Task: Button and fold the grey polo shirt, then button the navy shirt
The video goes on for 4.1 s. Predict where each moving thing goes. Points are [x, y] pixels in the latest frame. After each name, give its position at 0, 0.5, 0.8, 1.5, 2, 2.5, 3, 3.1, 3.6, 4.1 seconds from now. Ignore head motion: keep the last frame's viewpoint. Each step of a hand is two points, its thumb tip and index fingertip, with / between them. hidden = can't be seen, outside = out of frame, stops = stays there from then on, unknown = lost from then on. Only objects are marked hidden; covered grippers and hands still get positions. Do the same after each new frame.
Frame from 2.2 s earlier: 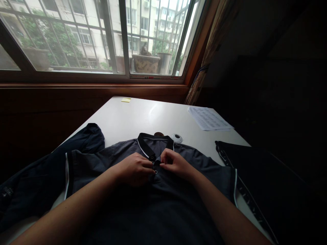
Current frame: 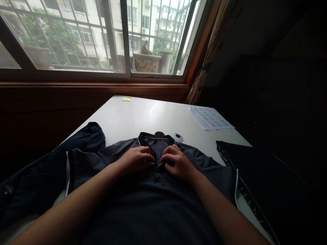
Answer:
right hand: [167, 162]/[161, 163] [165, 161]/[160, 162] [164, 160]/[159, 160] [160, 162]/[157, 163] [161, 160]/[158, 161] [161, 160]/[159, 161] [160, 162]/[158, 163] stops

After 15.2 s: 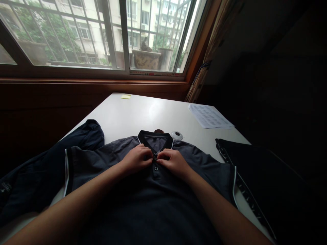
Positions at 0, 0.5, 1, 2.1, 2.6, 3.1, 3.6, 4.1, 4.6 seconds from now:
left hand: [151, 160]/[152, 160] [151, 160]/[151, 160] [153, 160]/[153, 160] [149, 154]/[154, 149] [149, 154]/[156, 147] [147, 147]/[152, 146] [144, 144]/[149, 142] [143, 144]/[148, 139] [152, 161]/[156, 163]
right hand: [158, 161]/[157, 161] [158, 160]/[157, 161] [158, 160]/[157, 160] [165, 153]/[162, 152] stops

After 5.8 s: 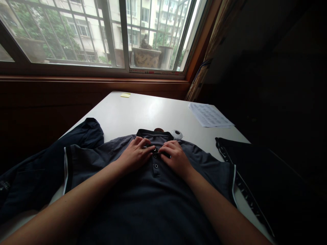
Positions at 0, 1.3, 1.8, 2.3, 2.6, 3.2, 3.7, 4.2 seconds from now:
right hand: [161, 154]/[158, 153] [162, 152]/[159, 151] [161, 152]/[159, 152] [162, 151]/[157, 151] [162, 152]/[156, 151] [161, 151]/[159, 149] [159, 153]/[157, 152] [160, 152]/[157, 145]

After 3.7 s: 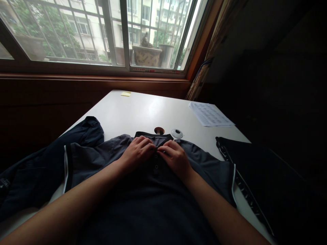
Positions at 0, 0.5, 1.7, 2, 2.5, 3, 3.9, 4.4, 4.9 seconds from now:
right hand: [160, 152]/[158, 151] [161, 151]/[158, 144] [160, 151]/[158, 152] [159, 151]/[157, 152] [158, 153]/[155, 152] [157, 154]/[155, 152] [158, 154]/[157, 154] stops

